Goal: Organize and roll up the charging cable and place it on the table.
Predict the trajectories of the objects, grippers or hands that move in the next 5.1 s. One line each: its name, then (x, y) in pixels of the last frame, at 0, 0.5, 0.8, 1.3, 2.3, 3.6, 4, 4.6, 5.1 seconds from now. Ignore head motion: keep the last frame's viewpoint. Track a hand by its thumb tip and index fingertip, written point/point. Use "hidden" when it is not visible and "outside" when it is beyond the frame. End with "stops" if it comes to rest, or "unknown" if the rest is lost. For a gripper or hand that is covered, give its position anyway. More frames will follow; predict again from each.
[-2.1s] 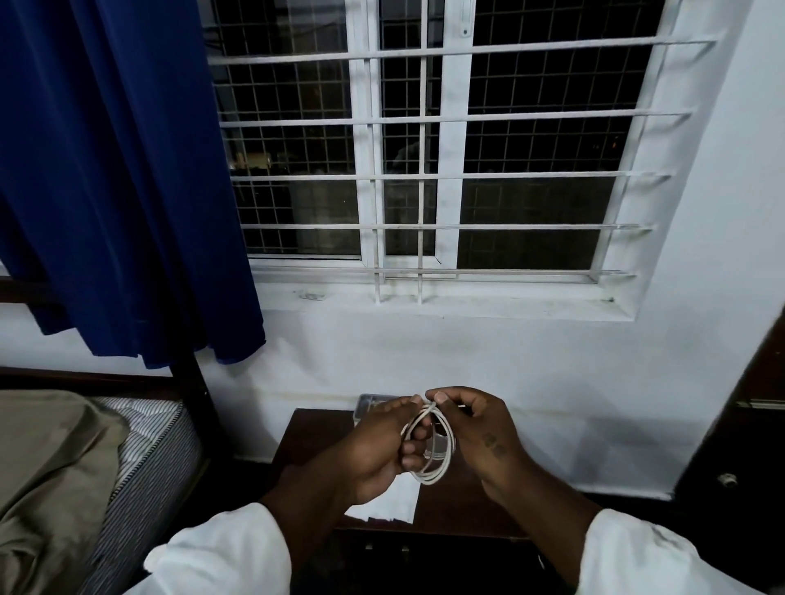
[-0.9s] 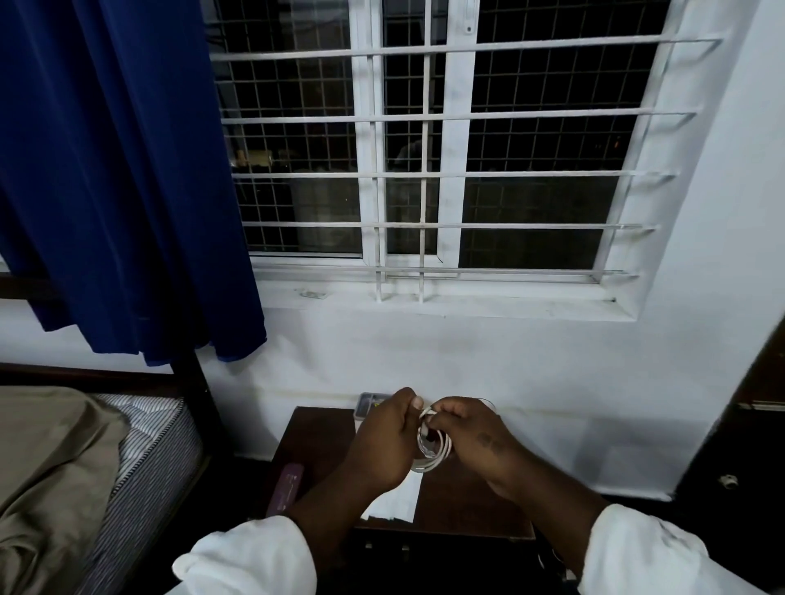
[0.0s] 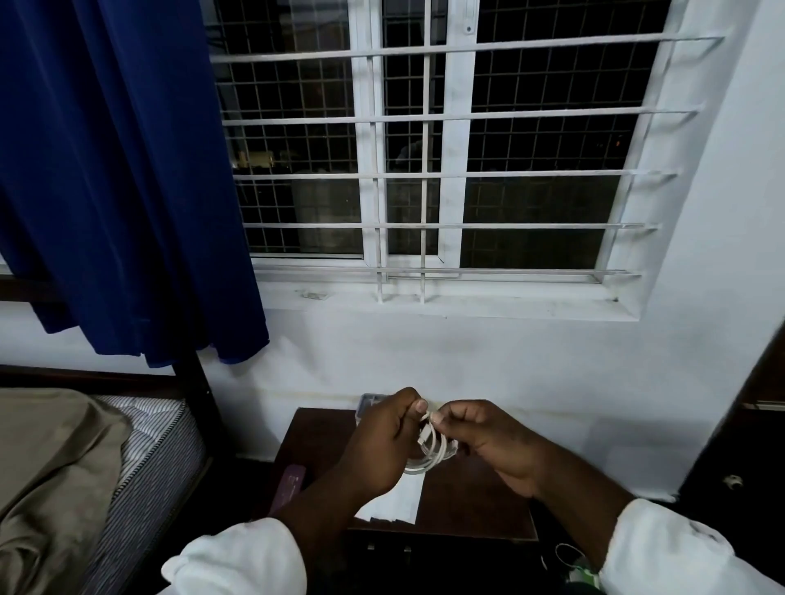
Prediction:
white charging cable: (429, 443) (427, 447) (420, 442) (423, 456) (424, 462) (406, 439) (381, 450) (327, 437) (312, 436)
left hand: (424, 399)/(418, 426) (429, 414)/(434, 417) (422, 410)/(424, 418) (418, 424)/(417, 440) (424, 427)/(432, 437) (399, 401)/(404, 411) (379, 425)/(382, 425) (316, 434)/(315, 432) (303, 433)/(297, 431)
right hand: (429, 410)/(427, 429) (438, 414)/(434, 442) (423, 432)/(425, 441) (427, 472)/(429, 434) (431, 440)/(427, 441) (429, 419)/(425, 407) (399, 450)/(401, 444) (334, 434)/(339, 427) (321, 429)/(323, 426)

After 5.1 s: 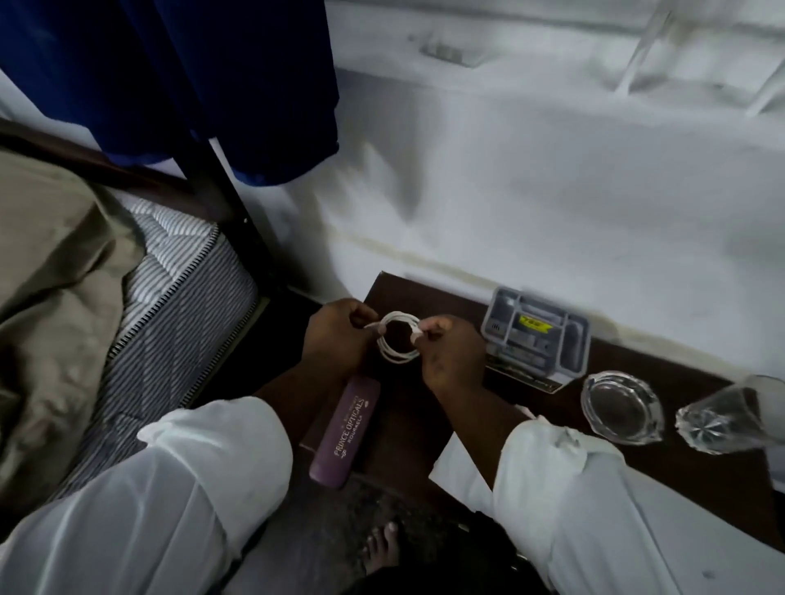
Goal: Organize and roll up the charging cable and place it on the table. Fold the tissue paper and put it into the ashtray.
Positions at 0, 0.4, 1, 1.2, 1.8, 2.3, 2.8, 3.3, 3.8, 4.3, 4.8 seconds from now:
white tissue paper: (464, 476) (464, 476) (464, 476) (464, 476) (464, 476) (464, 476) (464, 476) (464, 476) (515, 458) (521, 456) (531, 454)
left hand: (384, 328)/(374, 321) (381, 324)/(374, 318) (377, 312)/(375, 312) (389, 329)/(384, 317) (393, 352)/(370, 330) (396, 352)/(368, 323) (400, 374)/(381, 338) (490, 473)/(458, 428) (494, 477)/(462, 445) (530, 474)/(501, 441) (506, 448)/(501, 457)
right hand: (416, 332)/(419, 326) (410, 330)/(411, 327) (421, 327)/(419, 314) (412, 333)/(417, 325) (411, 315)/(397, 303) (422, 304)/(409, 288) (468, 336)/(450, 313) (611, 521)/(613, 507) (556, 497)/(583, 486) (552, 483)/(569, 474) (568, 469)/(574, 458)

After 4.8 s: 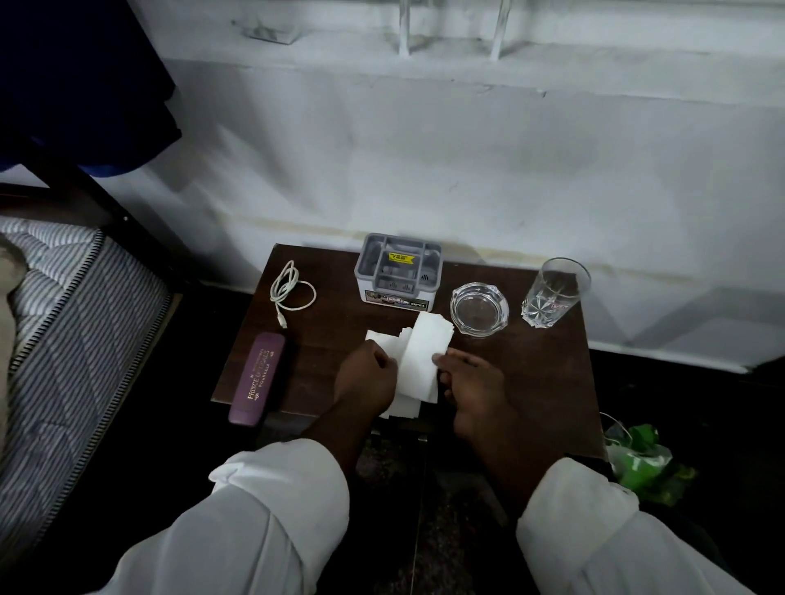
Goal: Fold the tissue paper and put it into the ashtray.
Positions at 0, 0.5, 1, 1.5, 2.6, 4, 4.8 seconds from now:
white tissue paper: (417, 362) (408, 370) (413, 363) (385, 370) (391, 364) (424, 287) (437, 260)
left hand: (389, 359)/(386, 367) (406, 373)/(386, 359) (406, 374)/(397, 368) (377, 379)/(365, 367) (385, 373)/(374, 365) (417, 290)/(431, 299) (448, 307)/(434, 271)
right hand: (431, 359)/(438, 352) (420, 381)/(429, 370) (411, 379)/(437, 355) (390, 380)/(404, 362) (389, 374)/(412, 357) (444, 304)/(435, 286) (451, 261)/(461, 265)

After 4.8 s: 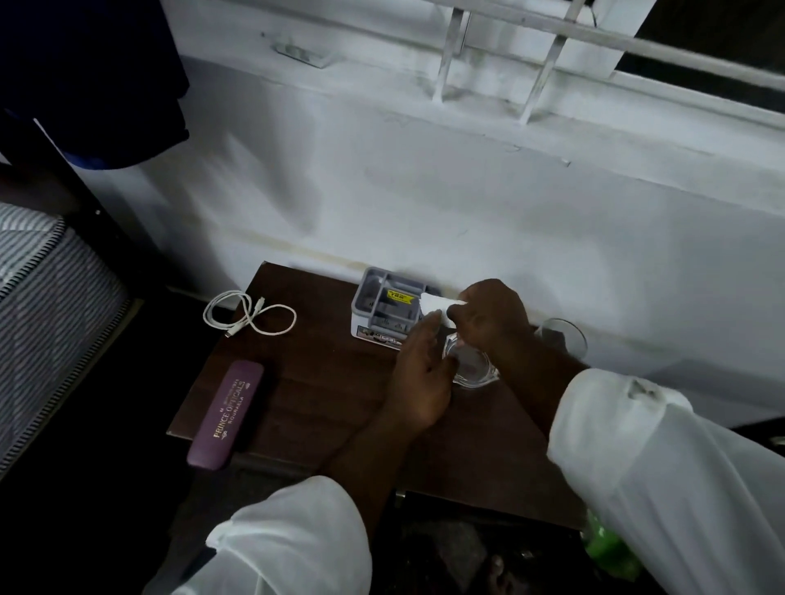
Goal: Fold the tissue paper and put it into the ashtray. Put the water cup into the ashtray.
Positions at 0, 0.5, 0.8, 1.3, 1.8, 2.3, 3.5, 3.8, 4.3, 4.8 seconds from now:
clear drinking glass: (559, 341) (559, 341) (559, 341) (559, 341) (565, 357) (552, 351) (488, 335) (486, 343) stops
left hand: (449, 357)/(438, 318) (447, 347)/(438, 314) (436, 338)/(435, 321) (421, 350)/(421, 335) (504, 405)/(505, 381) (542, 388)/(567, 351) (472, 377)/(477, 337) (470, 382)/(472, 343) (471, 381)/(482, 344) (469, 381)/(479, 343)
right hand: (456, 309)/(464, 314) (432, 297)/(440, 307) (420, 300)/(437, 306) (443, 254)/(475, 299) (568, 311)/(575, 327) (535, 365)/(563, 316) (472, 346)/(495, 299) (468, 354)/(492, 306) stops

